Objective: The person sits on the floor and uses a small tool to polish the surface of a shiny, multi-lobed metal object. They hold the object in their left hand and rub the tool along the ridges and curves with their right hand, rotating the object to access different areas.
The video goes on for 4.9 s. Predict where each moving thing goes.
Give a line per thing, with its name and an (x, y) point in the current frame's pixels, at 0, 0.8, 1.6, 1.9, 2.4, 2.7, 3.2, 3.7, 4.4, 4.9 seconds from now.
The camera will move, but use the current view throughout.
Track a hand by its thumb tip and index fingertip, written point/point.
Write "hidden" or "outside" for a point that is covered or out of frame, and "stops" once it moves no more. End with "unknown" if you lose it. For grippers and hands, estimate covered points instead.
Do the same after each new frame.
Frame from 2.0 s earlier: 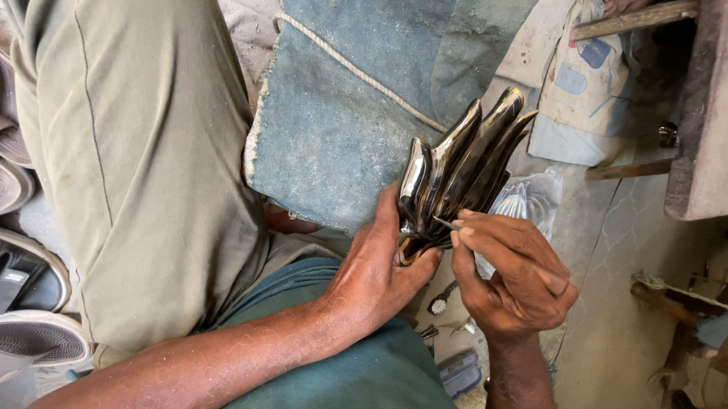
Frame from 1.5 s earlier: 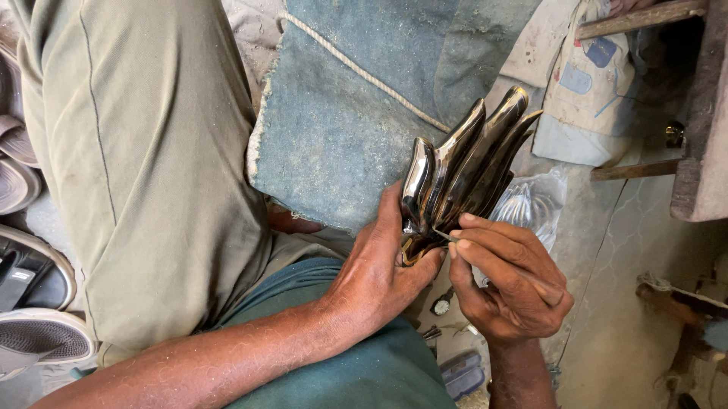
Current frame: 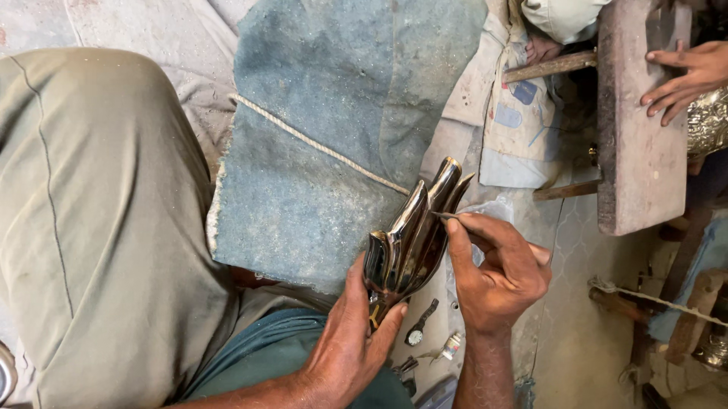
shiny lotus-shaped metal ornament: (409, 241) (409, 240) (407, 237) (408, 237) (407, 237) (404, 236) (406, 235) (403, 231) (405, 236) (385, 238)
small pointed tool with wooden handle: (455, 217) (456, 214) (448, 229) (442, 238) (432, 258) (429, 267) (423, 287) (419, 285) (416, 295) (443, 231)
left hand: (399, 310)/(371, 248) (400, 310)/(369, 247) (397, 310)/(367, 250) (398, 310)/(367, 249) (395, 310)/(364, 250) (394, 311)/(363, 252) (396, 311)/(367, 251) (392, 310)/(374, 269) (392, 310)/(371, 254) (378, 304)/(362, 258)
right hand: (452, 220)/(466, 212) (454, 215)/(465, 205) (446, 230)/(461, 224) (439, 241)/(455, 237) (430, 262)/(445, 259) (427, 270)/(443, 266) (423, 290)/(436, 288) (415, 291)/(429, 291) (409, 301)/(426, 299) (444, 234)/(460, 232)

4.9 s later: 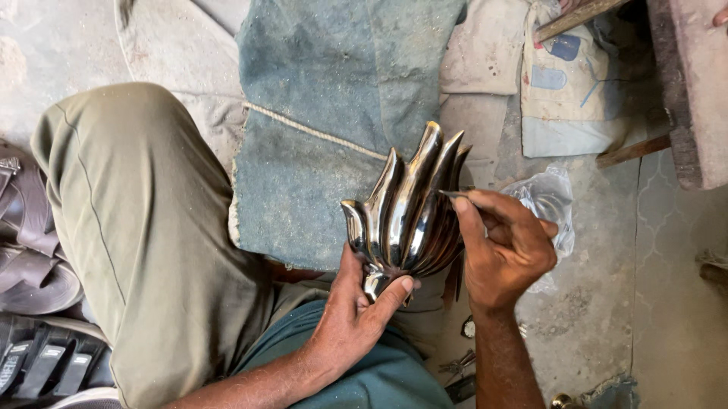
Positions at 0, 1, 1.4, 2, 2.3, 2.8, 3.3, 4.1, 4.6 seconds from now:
small pointed tool with wooden handle: (461, 195) (456, 158) (457, 157) (451, 170) (450, 175) (447, 189) (443, 199) (442, 223) (442, 215)
right hand: (463, 200)/(479, 193) (454, 161)/(466, 154) (453, 159)/(465, 152) (450, 170)/(460, 164) (448, 177)/(460, 170) (444, 192)/(457, 186) (443, 200)/(457, 195) (442, 225)/(455, 218) (441, 218)/(454, 212)

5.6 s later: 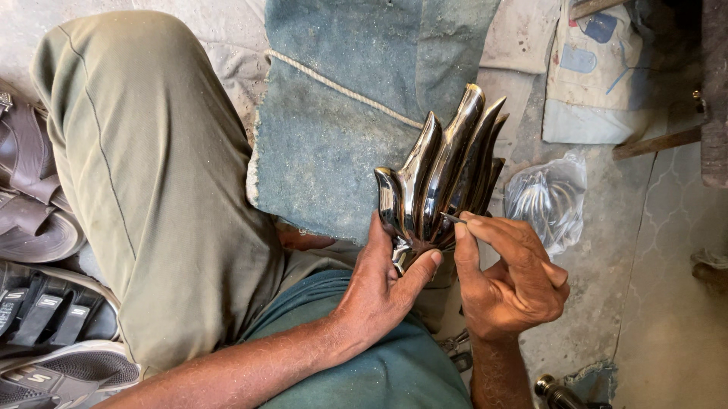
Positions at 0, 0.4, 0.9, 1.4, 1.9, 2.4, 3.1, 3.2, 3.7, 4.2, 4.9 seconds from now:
shiny lotus-shaped metal ornament: (439, 182) (438, 181) (438, 181) (437, 179) (398, 186) (388, 185) (381, 200) stops
small pointed tool with wooden handle: (462, 220) (460, 219) (455, 231) (449, 242) (475, 234) (489, 224) (484, 126) (483, 129) (483, 128) (481, 129) (477, 139)
left hand: (435, 258)/(414, 220) (435, 258)/(415, 214) (434, 258)/(414, 217) (432, 258)/(413, 215) (388, 243)/(382, 202) (367, 235)/(369, 200) (359, 239)/(356, 204) (358, 238)/(352, 203) (359, 240)/(357, 207) (356, 243)/(357, 216) (354, 245)/(355, 219)
right hand: (459, 226)/(474, 223) (454, 226)/(471, 223) (452, 235)/(467, 235) (443, 245)/(458, 244) (480, 238)/(484, 230) (491, 227)/(500, 220) (486, 129)/(504, 120) (485, 135)/(502, 125) (484, 130)/(500, 124) (480, 132)/(496, 125) (477, 143)/(491, 142)

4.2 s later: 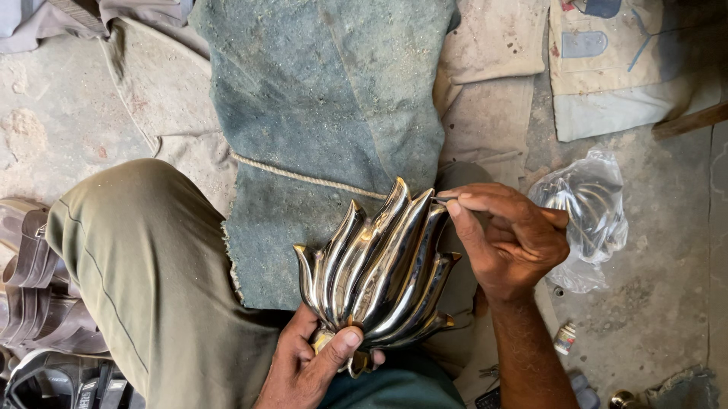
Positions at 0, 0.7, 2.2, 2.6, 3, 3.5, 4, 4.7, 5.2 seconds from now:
shiny lotus-shaped metal ornament: (371, 274) (374, 274) (371, 262) (390, 263) (401, 265) (410, 265) (408, 266) (412, 263) (419, 262)
small pointed tool with wooden handle: (455, 200) (452, 212) (433, 227) (455, 211) (430, 194) (427, 195) (420, 196) (421, 212) (413, 208)
left hand: (353, 329)/(357, 290) (353, 330)/(356, 292) (415, 327)/(419, 302) (419, 343)/(424, 322) (438, 344)/(428, 314) (447, 346)/(439, 316) (447, 348)/(440, 324) (447, 345)/(433, 307) (452, 346)/(436, 310)
right hand: (455, 201)/(469, 196) (454, 214)/(466, 216) (425, 232)/(441, 223) (448, 214)/(463, 201) (430, 199)/(444, 189) (425, 197)/(440, 187) (421, 200)/(430, 195) (422, 215)/(431, 207) (412, 211)/(417, 200)

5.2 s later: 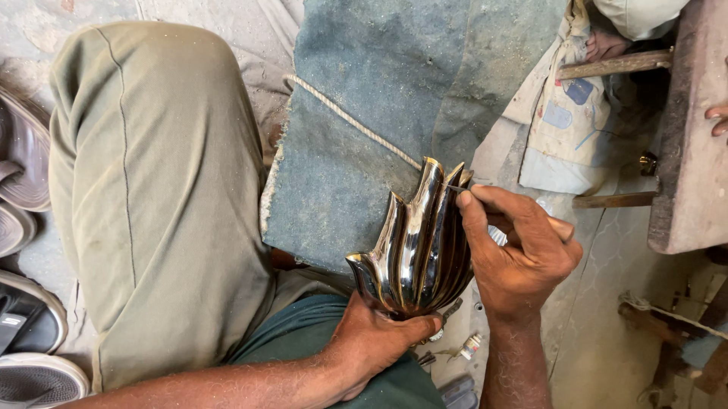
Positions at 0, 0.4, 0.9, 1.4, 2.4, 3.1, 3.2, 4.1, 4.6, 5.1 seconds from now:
small pointed tool with wooden handle: (469, 191) (464, 196) (459, 215) (454, 233) (443, 281) (446, 293) (449, 293) (443, 292) (438, 300) (430, 310)
left hand: (437, 322)/(418, 292) (439, 322)/(421, 294) (438, 324)/(414, 291) (439, 325)/(425, 301) (435, 326)/(431, 306) (436, 343)/(427, 306) (431, 356)/(431, 311) (427, 351)/(427, 310) (425, 354)/(425, 309) (419, 350)/(419, 305)
right hand: (465, 194)/(477, 185) (465, 197)/(478, 190) (461, 216)/(474, 206) (454, 237)/(468, 225) (445, 286)/(457, 277) (441, 297)/(457, 297) (446, 296)/(461, 294) (440, 297)/(454, 294) (437, 305)/(448, 304) (430, 314)/(444, 314)

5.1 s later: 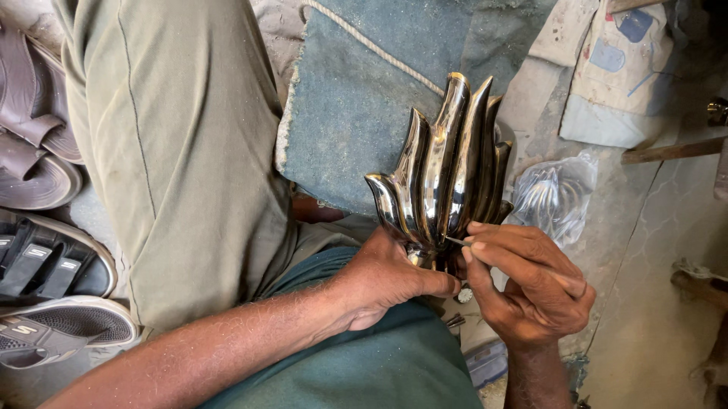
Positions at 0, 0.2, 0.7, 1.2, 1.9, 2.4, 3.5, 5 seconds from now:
shiny lotus-shaped metal ornament: (444, 176) (441, 177) (419, 182) (415, 185) (412, 189) (408, 188) (404, 185) (412, 185)
small pointed tool with wooden handle: (465, 243) (466, 254) (499, 143) (511, 113) (505, 113) (498, 124) (507, 171) (490, 163)
left hand: (453, 289)/(452, 246) (453, 290)/(451, 246) (415, 281)/(430, 252) (402, 285)/(423, 256) (402, 287)/(424, 259) (398, 287)/(418, 268) (398, 284)/(416, 263) (408, 287)/(424, 263)
right hand: (465, 249)/(481, 244) (464, 255)/(478, 253) (503, 146)/(520, 137) (500, 116)/(520, 106) (496, 118)/(516, 103) (487, 129)/(509, 113) (493, 174)/(520, 160) (480, 172)/(501, 159)

